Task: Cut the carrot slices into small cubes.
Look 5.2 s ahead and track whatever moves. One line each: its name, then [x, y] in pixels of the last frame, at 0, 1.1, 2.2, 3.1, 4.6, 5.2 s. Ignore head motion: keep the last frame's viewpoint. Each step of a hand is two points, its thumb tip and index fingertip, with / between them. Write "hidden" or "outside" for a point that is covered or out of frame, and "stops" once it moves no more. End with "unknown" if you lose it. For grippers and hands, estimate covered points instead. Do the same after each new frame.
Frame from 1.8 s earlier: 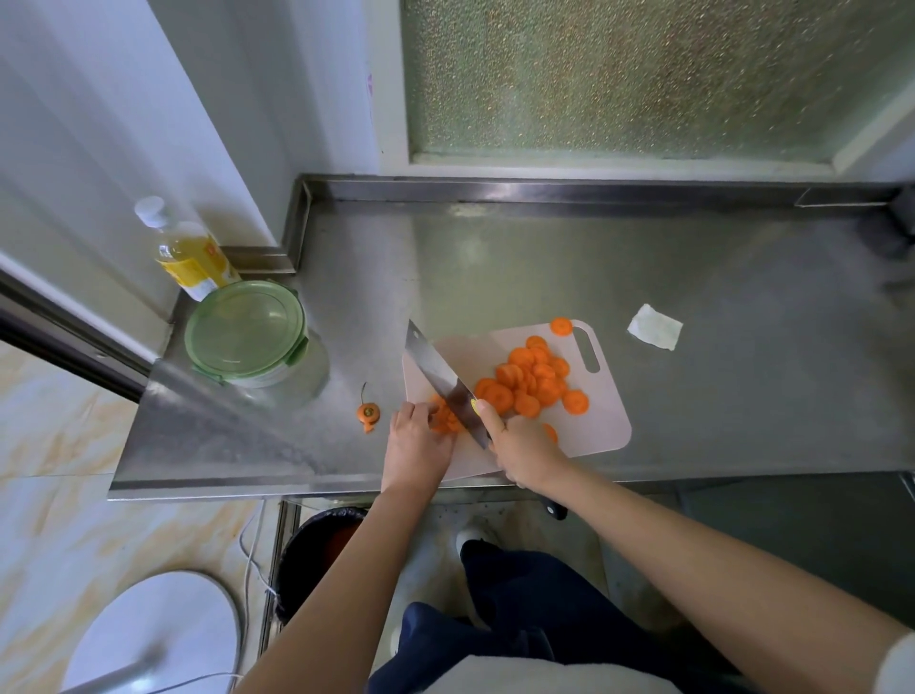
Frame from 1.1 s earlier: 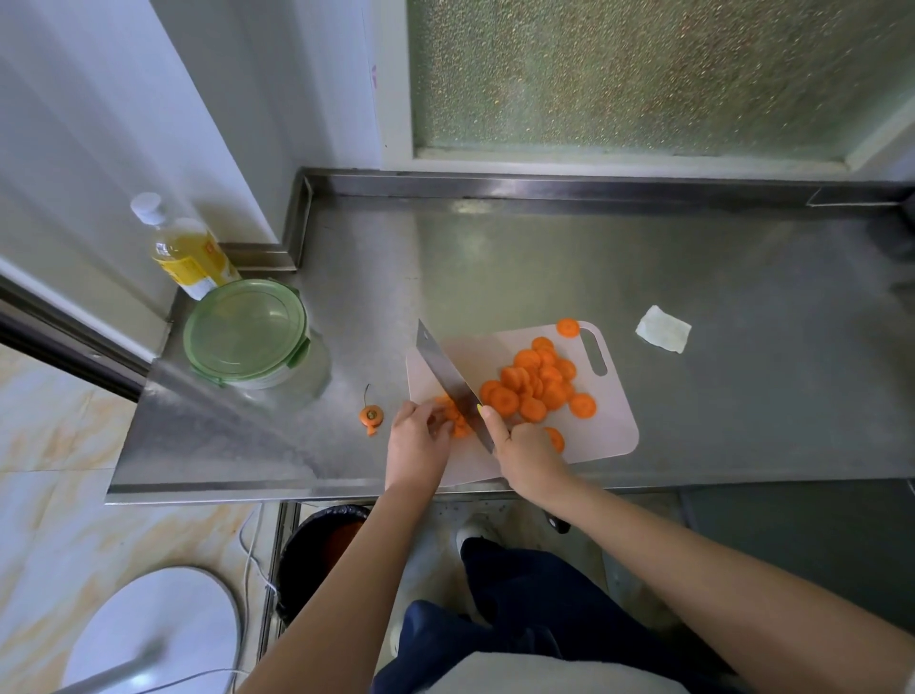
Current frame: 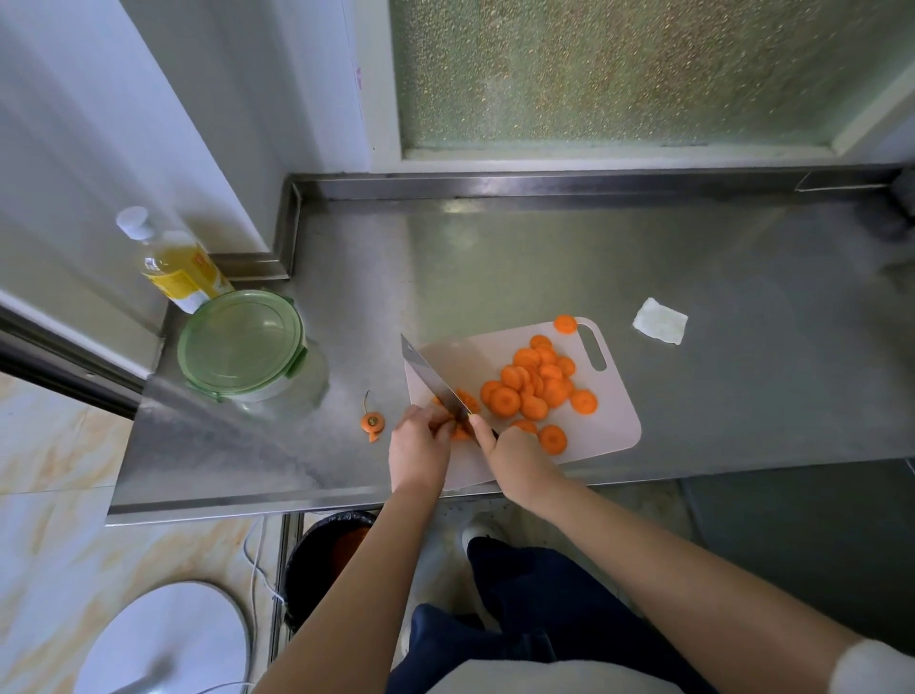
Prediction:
kitchen knife with black handle: [457, 408] [453, 419] [457, 417] [457, 414] [489, 386] [506, 382]
left hand: [444, 421]/[452, 416] [433, 440]/[437, 439] [437, 435]/[436, 431] [440, 435]/[437, 432] [447, 430]/[446, 431] [468, 423]/[440, 385]
right hand: [471, 416]/[487, 438] [472, 431]/[496, 448] [478, 425]/[500, 461] [478, 420]/[505, 470] [504, 379]/[525, 430] [526, 361]/[537, 416]

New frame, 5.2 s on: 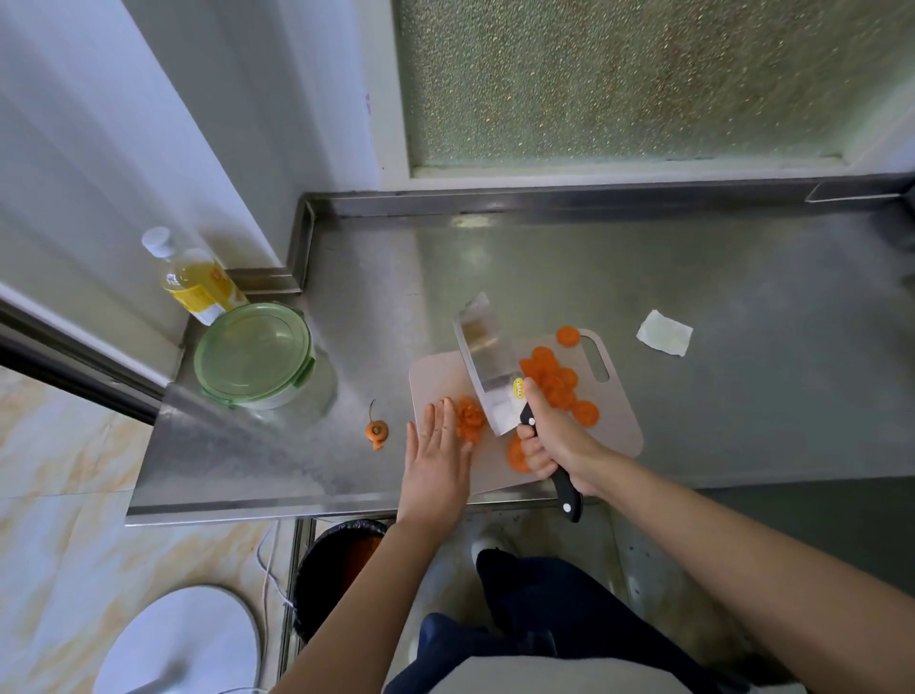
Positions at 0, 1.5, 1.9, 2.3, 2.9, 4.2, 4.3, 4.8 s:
kitchen knife with black handle: [503, 392] [513, 448] [545, 370] [576, 356] [577, 361] [566, 371] stops
bunch of chopped carrot pieces: [467, 419] [465, 414] [479, 420] [527, 392] hidden [473, 431] stops
small stack of carrot slices: hidden hidden hidden hidden hidden [521, 395] [520, 393] [506, 371]
left hand: [468, 432]/[441, 395] [452, 416]/[451, 386] [457, 427]/[481, 407] [525, 388]/[543, 358] [537, 399]/[539, 390] [511, 403]/[528, 393] [511, 407]/[526, 392] [507, 373]/[512, 360]
right hand: [523, 372]/[534, 427] [507, 467]/[550, 467] [566, 397]/[573, 436] [590, 376]/[594, 430] [589, 382]/[600, 432] [580, 390]/[584, 440] stops

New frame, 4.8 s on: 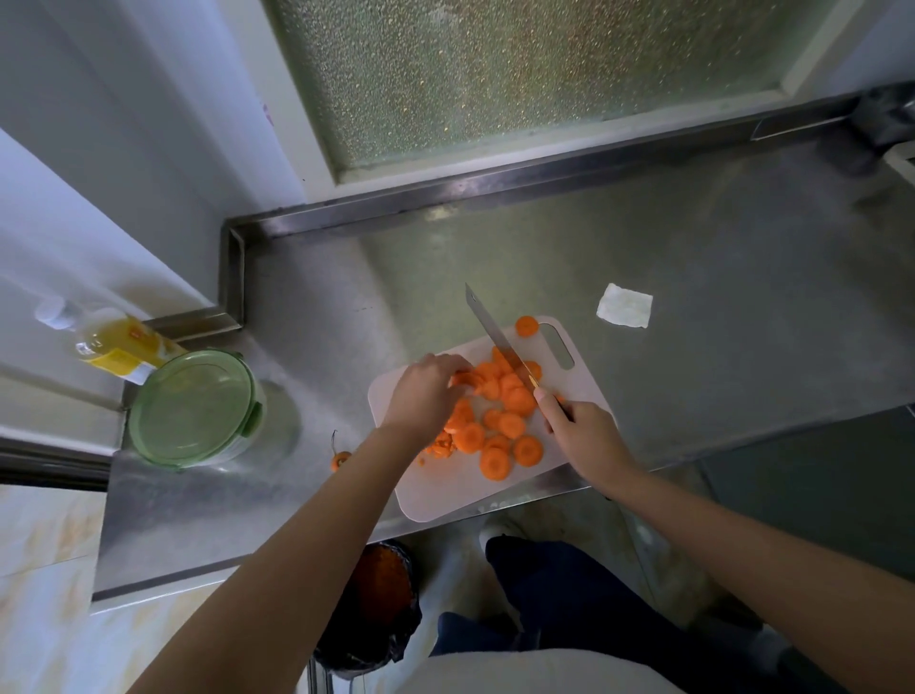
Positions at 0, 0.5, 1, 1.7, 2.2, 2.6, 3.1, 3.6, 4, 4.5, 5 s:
kitchen knife with black handle: [519, 366] [433, 455] [447, 432] [466, 415] [446, 418] [441, 433] [430, 458] [438, 428] [435, 439] stops
bunch of chopped carrot pieces: [440, 446] [432, 444] [423, 441] [442, 412] stops
small stack of carrot slices: [465, 379] [335, 420] [368, 442] [394, 435] [382, 435] [362, 438] [374, 435] [404, 434] [413, 444] stops
left hand: [466, 381]/[469, 366] [340, 426]/[336, 420] [372, 448]/[370, 442] [394, 441]/[390, 433] [382, 441]/[380, 436] [363, 445]/[360, 440] [376, 443]/[371, 440] [407, 440]/[401, 438] [415, 456]/[414, 433] [425, 445]/[410, 440] [423, 445]/[404, 433]
right hand: [539, 390]/[552, 439] [449, 454]/[477, 495] [459, 438]/[491, 486] [477, 420]/[502, 466] [461, 428]/[496, 473] [455, 435]/[494, 480] [441, 459]/[481, 504] [453, 436]/[489, 480] [452, 459]/[497, 492] [456, 450]/[493, 490] [445, 450]/[486, 495]

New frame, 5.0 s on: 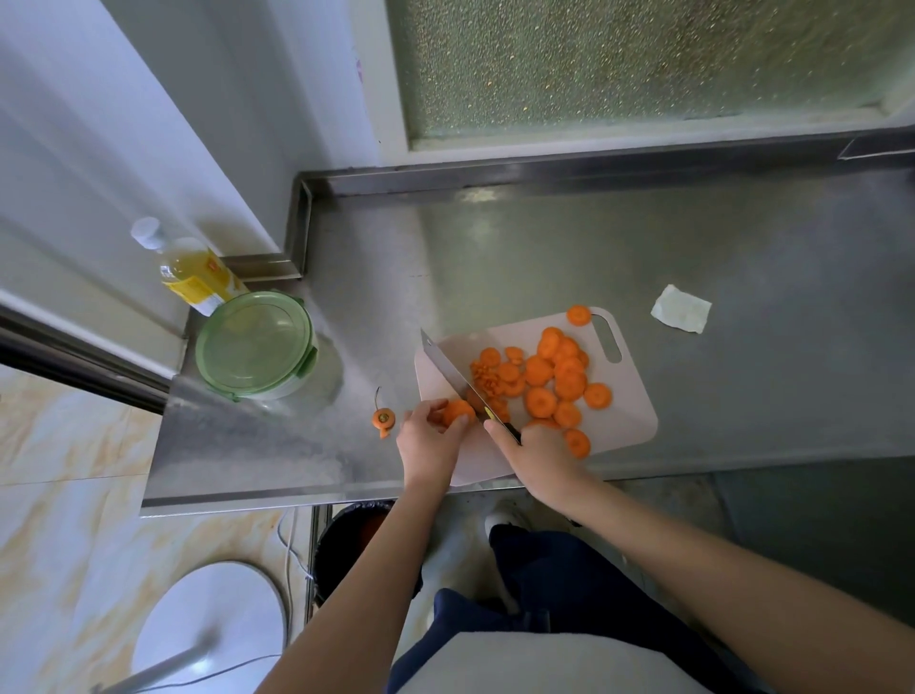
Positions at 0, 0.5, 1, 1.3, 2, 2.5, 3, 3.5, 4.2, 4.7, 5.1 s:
kitchen knife with black handle: [476, 402] [478, 399] [478, 405] [470, 403] [456, 402] [463, 400] [467, 404] [460, 405] stops
right hand: [487, 419]/[522, 468] [493, 411]/[528, 461] [496, 408]/[533, 462] [487, 409]/[517, 464] [468, 413]/[499, 458] [477, 406]/[509, 457] [488, 401]/[517, 461] [477, 409]/[506, 461] [473, 413]/[505, 453] [478, 404]/[516, 451] [475, 411]/[511, 443]

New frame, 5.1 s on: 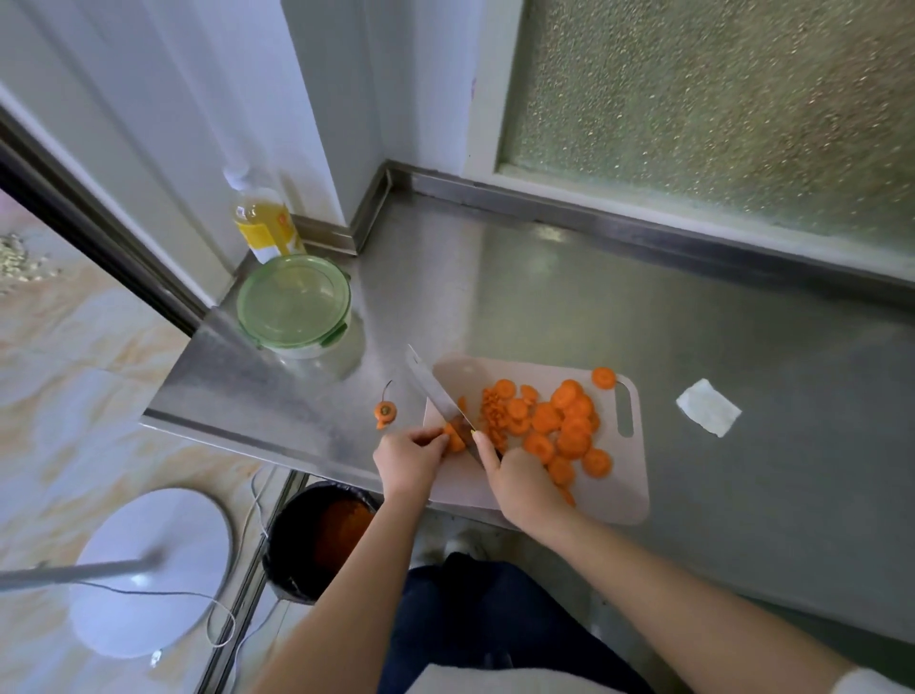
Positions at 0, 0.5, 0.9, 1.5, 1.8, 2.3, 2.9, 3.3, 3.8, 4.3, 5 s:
kitchen knife with black handle: [460, 424] [455, 420] [463, 435] [451, 429] [448, 422] [462, 423] [464, 426] [463, 428] [458, 426] [451, 418] [515, 415]
small stack of carrot slices: [453, 438] [451, 442] [452, 444] [452, 442] [452, 441] [454, 442] [455, 441] [454, 440] [452, 444] [450, 437] [466, 420]
left hand: [444, 431]/[440, 428] [443, 433]/[443, 431] [442, 434]/[441, 429] [441, 433]/[441, 426] [442, 433]/[440, 426] [446, 432]/[442, 425] [446, 433]/[444, 430] [444, 433]/[447, 429] [442, 436]/[448, 430] [444, 434]/[450, 431] [485, 431]/[447, 412]
right hand: [473, 436]/[497, 479] [477, 423]/[496, 475] [483, 446]/[498, 478] [466, 441]/[483, 469] [460, 434]/[473, 479] [481, 423]/[494, 479] [483, 425]/[498, 486] [477, 435]/[490, 461] [499, 457]/[517, 410] [465, 431]/[477, 480] [537, 415]/[537, 479]

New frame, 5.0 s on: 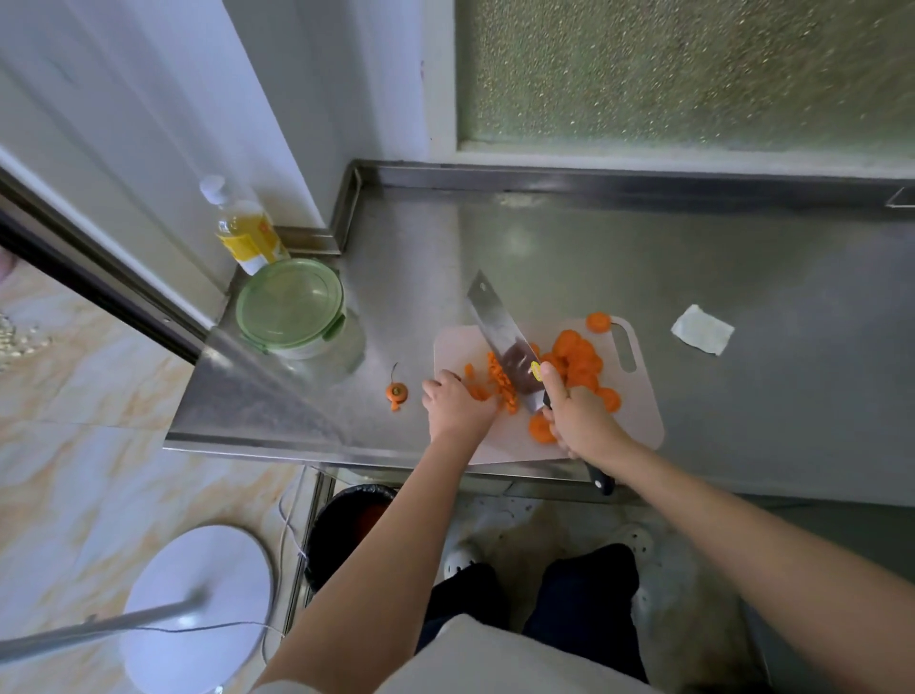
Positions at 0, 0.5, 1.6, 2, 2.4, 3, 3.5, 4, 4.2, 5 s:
kitchen knife with black handle: [520, 365] [541, 368] [529, 377] [519, 379] [529, 369] [533, 371] [532, 369] [521, 371] stops
small stack of carrot slices: [475, 385] [476, 379] [473, 402] [483, 403] [490, 403] [502, 395] [498, 405] [496, 404] [487, 405] [503, 404]
left hand: [496, 391]/[455, 382] [485, 387]/[466, 371] [486, 401]/[461, 377] [475, 408]/[475, 389] [511, 402]/[495, 381] [504, 388]/[493, 380] [507, 400]/[488, 379] [499, 403]/[495, 385] [497, 406]/[472, 379] [505, 430]/[495, 412]
right hand: [541, 361]/[552, 421] [561, 365]/[574, 419] [545, 377]/[568, 431] [536, 381]/[555, 435] [544, 367]/[562, 423] [549, 374]/[564, 426] [545, 372]/[559, 427] [536, 372]/[546, 424] [531, 376]/[544, 430] [530, 367]/[550, 422]

